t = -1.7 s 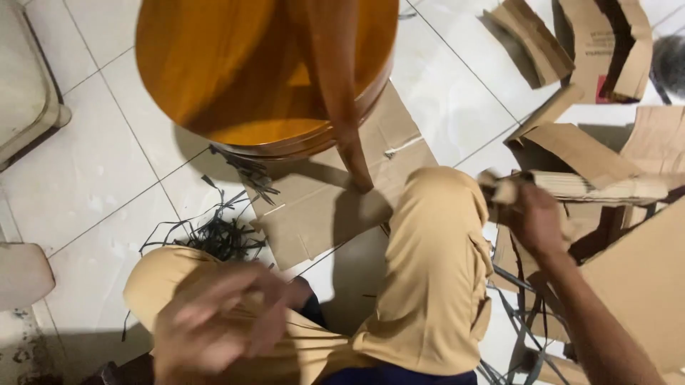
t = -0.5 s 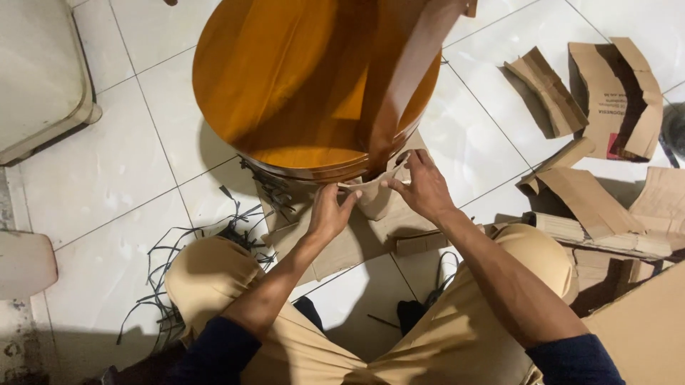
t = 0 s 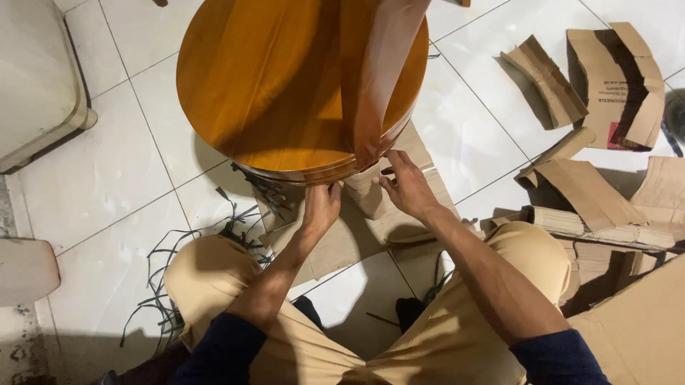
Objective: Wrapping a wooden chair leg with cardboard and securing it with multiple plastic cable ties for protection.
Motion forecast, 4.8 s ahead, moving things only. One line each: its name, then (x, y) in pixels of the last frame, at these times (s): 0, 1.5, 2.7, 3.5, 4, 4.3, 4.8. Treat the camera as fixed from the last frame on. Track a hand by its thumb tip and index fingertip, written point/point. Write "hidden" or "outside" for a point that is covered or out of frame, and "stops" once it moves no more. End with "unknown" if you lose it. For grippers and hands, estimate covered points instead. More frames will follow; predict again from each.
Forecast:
brown cardboard wrapping piece: (366, 191) (369, 186) (373, 185) (350, 199) (349, 207) (342, 204) (336, 213)
left hand: (338, 188)/(336, 170) (375, 197)/(361, 187) (382, 193)/(378, 185) (353, 229)/(337, 213) (331, 273)/(326, 259) (270, 320)/(268, 307) (264, 287)/(253, 280)
right hand: (376, 179)/(382, 158) (365, 191)/(375, 165) (357, 183)/(364, 173) (349, 183)/(357, 162) (354, 176)/(376, 159) (356, 168)/(355, 163) (344, 176)/(351, 165)

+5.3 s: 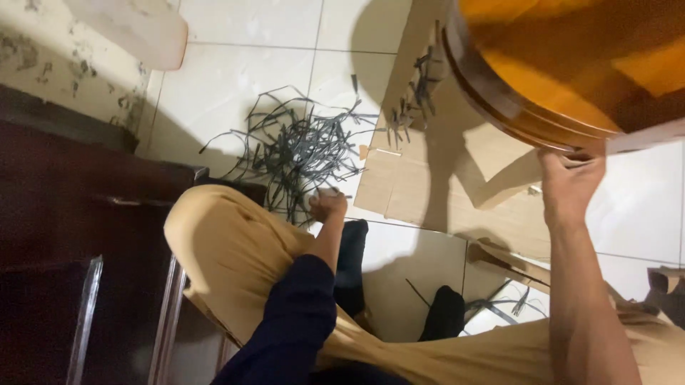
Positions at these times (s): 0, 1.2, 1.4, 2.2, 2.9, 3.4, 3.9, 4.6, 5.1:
brown cardboard wrapping piece: (512, 179) (549, 169) (538, 165) (542, 168) (560, 172) (582, 153) stops
black plastic tie: (334, 196) (577, 235) outside (556, 151) (542, 144) (545, 153) (539, 155) (547, 148) (546, 156)
left hand: (336, 186)/(323, 189) (534, 223)/(535, 181) (538, 165)/(521, 121) (519, 157)/(521, 135) (516, 142)/(525, 133) (542, 144)/(538, 147) (529, 167)/(523, 173) (552, 189)/(540, 194) (546, 151)/(556, 149)
right hand: (547, 151)/(572, 139) (636, 198)/(626, 195) outside (548, 151)/(555, 133) (539, 150)/(555, 141) (557, 164)/(557, 168) (550, 168)/(547, 169) (562, 157)/(561, 149) (549, 166)/(542, 159)

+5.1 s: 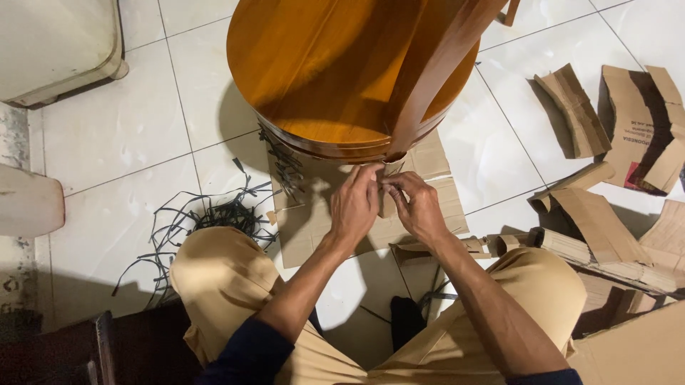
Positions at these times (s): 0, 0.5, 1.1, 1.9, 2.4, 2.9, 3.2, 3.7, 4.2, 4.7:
black plastic tie: (381, 183) (387, 182) (388, 183) (392, 164) (395, 157) (398, 159) (400, 158) (391, 166) (393, 165) (386, 173)
left hand: (375, 180)/(383, 176) (385, 190)/(381, 186) (387, 171)/(388, 179) (341, 157)/(347, 160) (354, 159)/(361, 162) (387, 168)/(378, 168) (385, 170)/(380, 172) (381, 170)/(378, 174) (381, 172)/(377, 177) (379, 170)/(380, 171)
right hand: (390, 187)/(381, 185) (397, 184)/(389, 180) (390, 182)/(385, 179) (423, 159)/(407, 163) (421, 145)/(411, 152) (425, 146)/(413, 153) (425, 148)/(416, 154) (402, 161)/(401, 166) (404, 161)/(403, 170) (385, 181)/(381, 189)

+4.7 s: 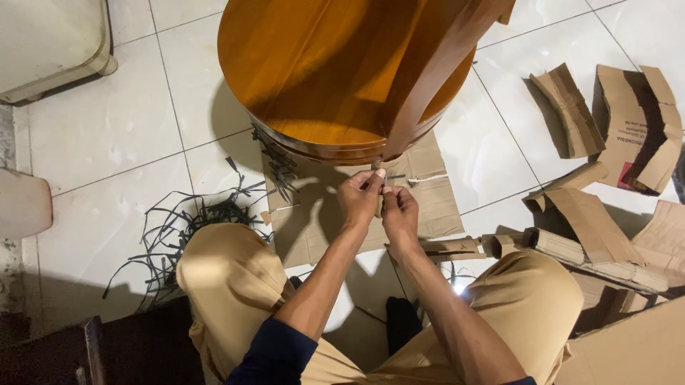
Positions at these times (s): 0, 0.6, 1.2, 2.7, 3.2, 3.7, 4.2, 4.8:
black plastic tie: (387, 180) (384, 184) (385, 190) (399, 171) (400, 171) (403, 171) (401, 172) (397, 163)
left hand: (380, 176)/(381, 177) (388, 181)/(383, 175) (385, 179)/(383, 175) (371, 174)/(382, 175) (388, 184)/(387, 175) (378, 176)/(377, 174) (375, 178)/(373, 175) (303, 234)/(287, 226)
right hand: (387, 189)/(383, 197) (398, 181)/(399, 170) (395, 179)/(389, 178) (387, 179)/(387, 173) (396, 174)/(391, 175) (408, 170)/(401, 170) (411, 169)/(407, 174) (332, 202)/(331, 205)

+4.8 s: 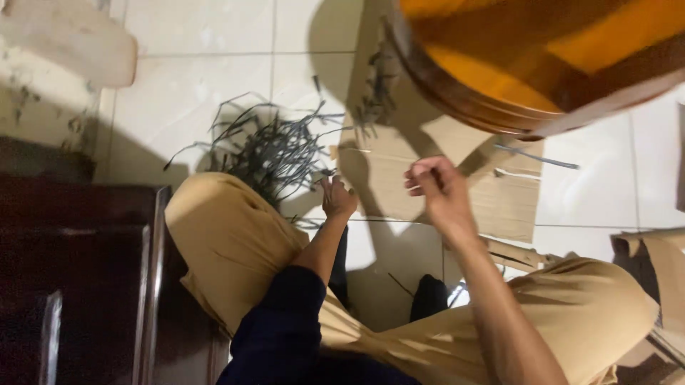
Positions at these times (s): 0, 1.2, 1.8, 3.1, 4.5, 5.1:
black plastic tie: (324, 178) (419, 168) (446, 192) (472, 204) (492, 205) (536, 163)
narrow folded cardboard strip: (512, 255) (512, 255) (512, 255) (512, 255) (459, 242) (514, 237)
left hand: (355, 190)/(341, 177) (415, 173)/(414, 161) (440, 185)/(432, 177) (420, 233)/(421, 217) (454, 200)/(453, 203) (465, 168)/(455, 136)
right hand: (419, 169)/(416, 173) (421, 188)/(426, 177) (461, 203)/(452, 207) (522, 224)/(538, 226) (486, 225)/(484, 216) (539, 171)/(539, 168)

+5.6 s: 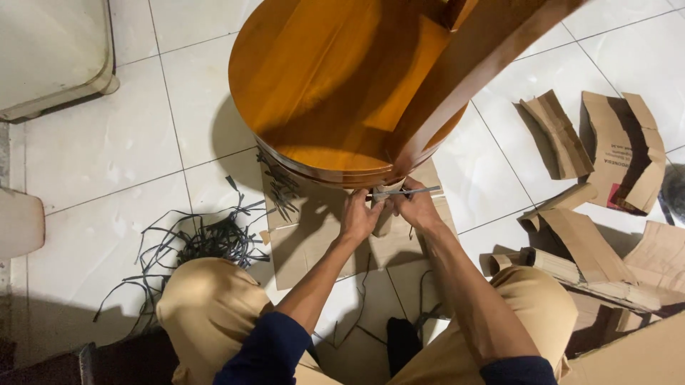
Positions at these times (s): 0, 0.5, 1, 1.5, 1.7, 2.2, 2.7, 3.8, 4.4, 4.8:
black plastic tie: (387, 197) (376, 195) (376, 194) (357, 196) (362, 198) (373, 210) (378, 204) (378, 207) (383, 210) (384, 206)
left hand: (385, 203)/(371, 195) (379, 202)/(370, 192) (369, 181)/(366, 180) (362, 192)/(364, 189) (361, 198)/(364, 197) (366, 213)/(368, 213) (376, 224)/(378, 222) (375, 215)/(379, 204) (385, 203)/(386, 213) (368, 202)/(372, 205)
right hand: (397, 191)/(387, 190) (378, 198)/(384, 184) (375, 197)/(384, 187) (400, 200)/(401, 199) (399, 210)/(398, 204) (402, 219)/(392, 208) (393, 214)/(387, 209) (388, 215)/(380, 211) (391, 212)/(384, 211) (398, 206)/(391, 204)

